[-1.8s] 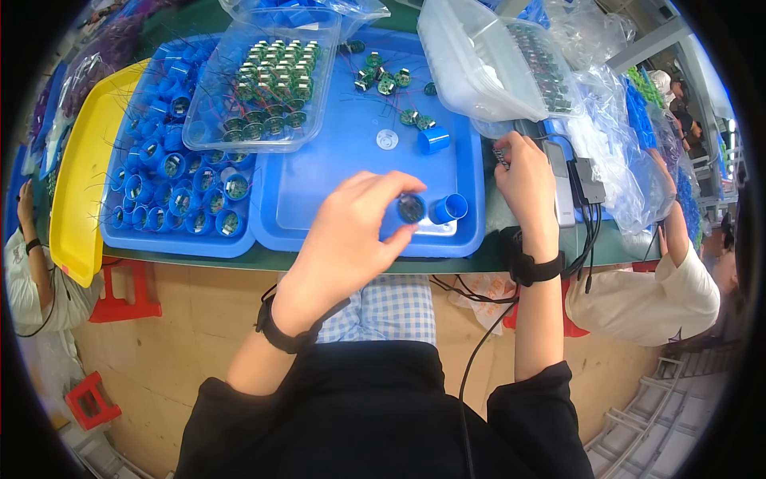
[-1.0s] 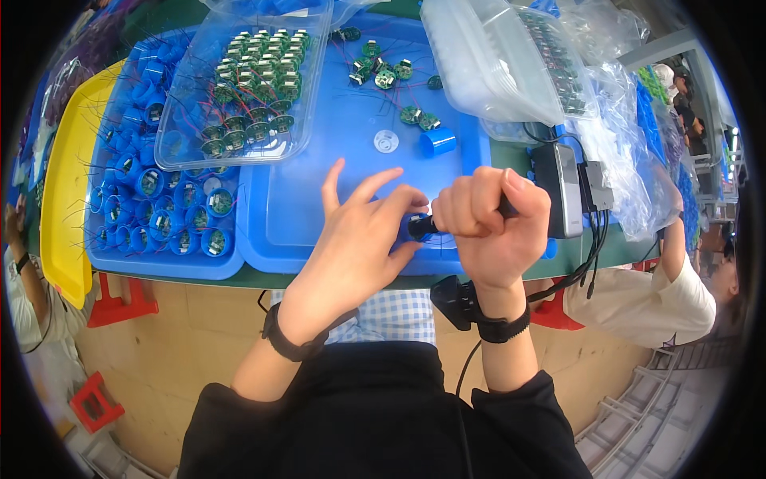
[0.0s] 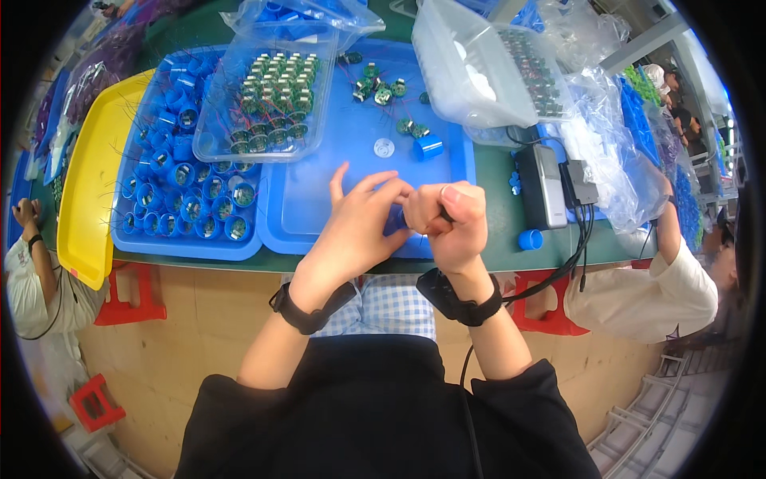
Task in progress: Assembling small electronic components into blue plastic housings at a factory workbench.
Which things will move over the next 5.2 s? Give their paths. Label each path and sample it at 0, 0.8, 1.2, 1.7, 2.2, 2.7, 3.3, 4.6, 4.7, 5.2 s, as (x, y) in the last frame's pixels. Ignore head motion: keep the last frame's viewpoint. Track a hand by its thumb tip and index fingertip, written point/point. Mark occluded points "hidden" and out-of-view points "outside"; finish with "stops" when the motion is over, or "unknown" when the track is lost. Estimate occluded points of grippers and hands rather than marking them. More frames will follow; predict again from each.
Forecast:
blue housing with circuit board: (396, 218) (402, 206) (314, 206) (272, 226) (292, 258) (315, 289) (322, 274) (301, 289) stops
black pressing tool: (434, 214) (429, 216) (536, 246) (494, 249) (478, 260) (400, 368) (499, 281) hidden hidden hidden
blue housing with circuit board: hidden hidden hidden hidden hidden hidden hidden (211, 117) (208, 116) (176, 93)
left hand: (406, 229)/(408, 197) (410, 222)/(410, 193) (268, 202)/(309, 195) (221, 224)/(262, 221) (220, 263)/(287, 229) (253, 297)/(317, 251) (273, 284)/(318, 254) (307, 312)/(309, 262) stops
right hand: (448, 190)/(445, 230) (457, 182)/(448, 218) (615, 237)/(583, 266) (567, 219)/(541, 256) (550, 230)/(519, 271) (330, 326)/(322, 316) (462, 297)/(456, 233) (210, 101)/(204, 99) (207, 97)/(204, 96) (162, 37)/(166, 52)

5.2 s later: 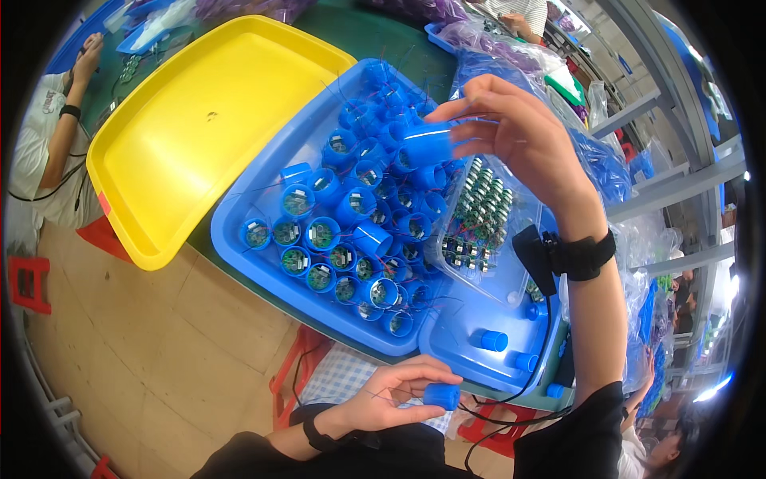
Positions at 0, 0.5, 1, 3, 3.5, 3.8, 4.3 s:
blue housing with circuit board: (426, 144) (520, 174) (510, 179) hidden (465, 303) stops
blue housing with circuit board: hidden hidden hidden (354, 203) (354, 203) (355, 206) (510, 222)
left hand: (437, 414)/(459, 379) (433, 414)/(452, 380) (432, 415)/(451, 380) (431, 414)/(446, 381) stops
right hand: (486, 89)/(456, 95) (516, 94)/(491, 104) (505, 125)/(484, 130) (505, 350)/(494, 322) (396, 223)/(396, 198) (371, 200)/(372, 193) (550, 199)/(520, 195)

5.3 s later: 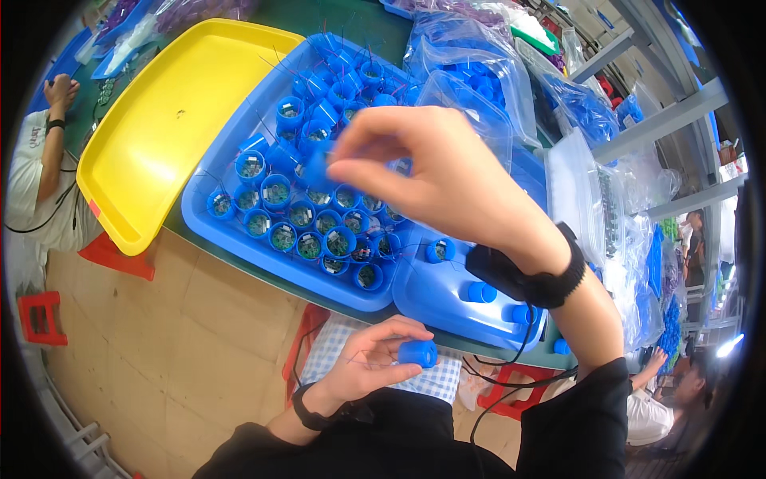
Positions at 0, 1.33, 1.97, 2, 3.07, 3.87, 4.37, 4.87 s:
blue housing with circuit board: (318, 170) (302, 176) stops
blue housing with circuit board: hidden (463, 115) (493, 269) stops
blue housing with circuit board: hidden hidden hidden hidden hidden hidden (394, 61) (557, 92)
clear box of circuit boards: (442, 167) (442, 167) (442, 167) (442, 167) (442, 167) (442, 167) (464, 186) (475, 190)
right hand: (350, 166)/(355, 156) (481, 71)/(442, 77) (393, 130)/(408, 122) (379, 115)/(394, 108) (452, 188)/(448, 193) (401, 142)/(401, 133) (450, 48)/(427, 50) (566, 62)/(509, 17)

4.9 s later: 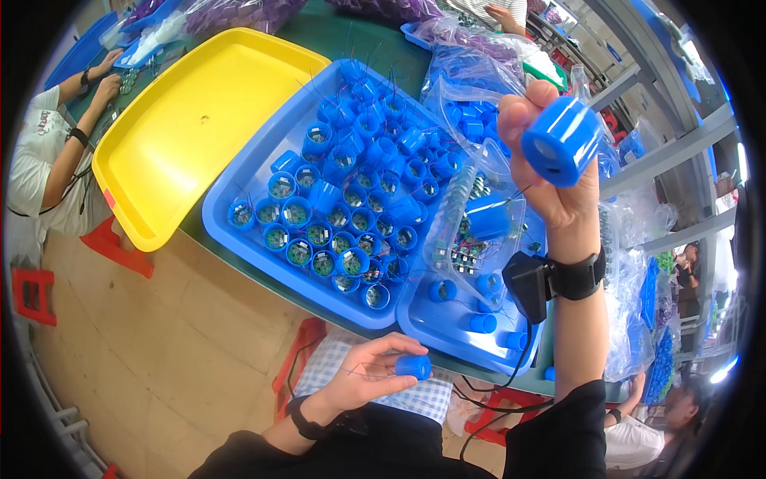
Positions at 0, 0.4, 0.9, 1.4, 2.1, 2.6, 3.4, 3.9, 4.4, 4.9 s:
blue housing with circuit board: (413, 368) (420, 365) (419, 366) (410, 362) (407, 362) (406, 363) (404, 361) (405, 359) (398, 357) (395, 358)
blue housing with circuit board: (561, 140) (595, 145) (569, 186) (488, 331) (472, 315) (461, 303) stops
blue housing with circuit board: (488, 217) (461, 263) (461, 263) (461, 263) (461, 263) (461, 263) (481, 243) (488, 338) (466, 322) (466, 322)
blue housing with circuit board: (405, 210) (437, 313) (437, 313) (437, 313) (437, 313) (467, 326) (442, 312) stops
left hand: (412, 385)/(422, 352) (418, 383)/(428, 344) (422, 383)/(426, 332) (412, 377)/(415, 336) (408, 376)/(411, 339) (407, 377)/(410, 343) (404, 375)/(408, 344) (407, 373)/(410, 344) (398, 371)/(401, 342) (396, 373)/(400, 340)
right hand: (571, 113)/(526, 70) (584, 137)/(564, 107) (563, 165)/(537, 134) (505, 316)/(499, 301) (427, 315)/(449, 314) (482, 323)/(474, 328) (489, 247)/(480, 242) (488, 352)/(487, 326) (450, 179)/(464, 164) (430, 139)/(428, 113)

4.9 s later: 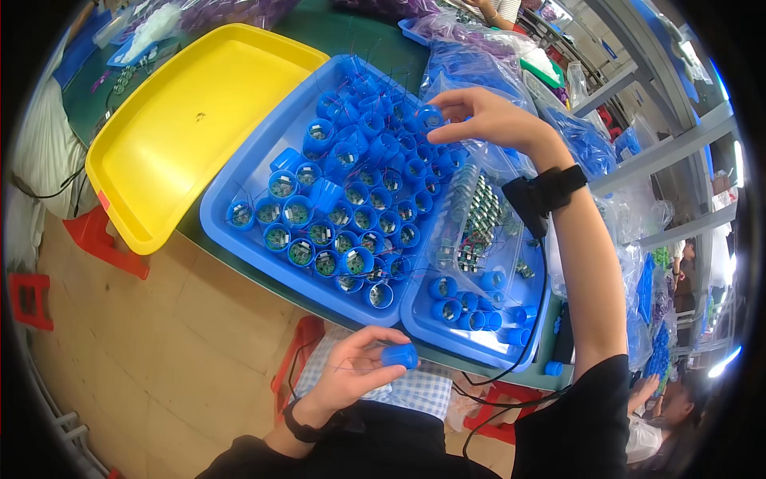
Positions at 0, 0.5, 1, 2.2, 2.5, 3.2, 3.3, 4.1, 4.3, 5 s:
blue housing with circuit board: (430, 119) (468, 222) (451, 310) hidden hidden hidden hidden hidden hidden hidden
blue housing with circuit board: hidden hidden hidden (488, 333) (487, 316) stops
right hand: (433, 136)/(430, 110) (479, 259)/(458, 210) (434, 188)/(446, 189) (497, 320)/(483, 314) (444, 201)/(449, 196) (392, 49)/(381, 63) (393, 60)/(384, 69) (383, 95)/(380, 96) (364, 134)/(357, 110) (377, 115)/(383, 103)

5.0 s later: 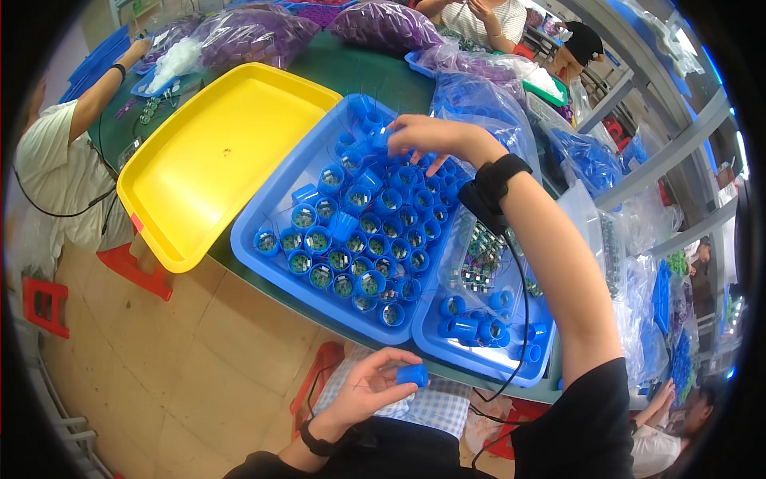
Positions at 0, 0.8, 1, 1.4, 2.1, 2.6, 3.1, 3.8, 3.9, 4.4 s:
blue housing with circuit board: (413, 376) (412, 378) (415, 375) (408, 381) (405, 380) (411, 378) (407, 393) (426, 390) (449, 389) (524, 382)
blue housing with circuit board: (383, 143) (415, 158) (414, 159) hidden hidden hidden hidden hidden hidden hidden
blue housing with circuit board: hidden hidden hidden (349, 156) (394, 126) hidden hidden hidden hidden hidden
left hand: (413, 390)/(417, 362) (413, 391)/(418, 360) (416, 388)/(420, 359) (406, 394)/(412, 365) (408, 392)/(412, 361) (416, 391)/(419, 362) (409, 403)/(413, 375) (413, 396)/(425, 364) (426, 390)/(436, 365) (495, 391)/(501, 358)
right hand: (385, 151)/(391, 138) (414, 144)/(384, 145) (409, 147)/(380, 145) (345, 180)/(350, 151) (386, 109)/(386, 140) (364, 189)/(354, 154) (381, 158)/(369, 146) (364, 271)/(357, 244) (465, 422)/(455, 397) (510, 386)/(531, 367)

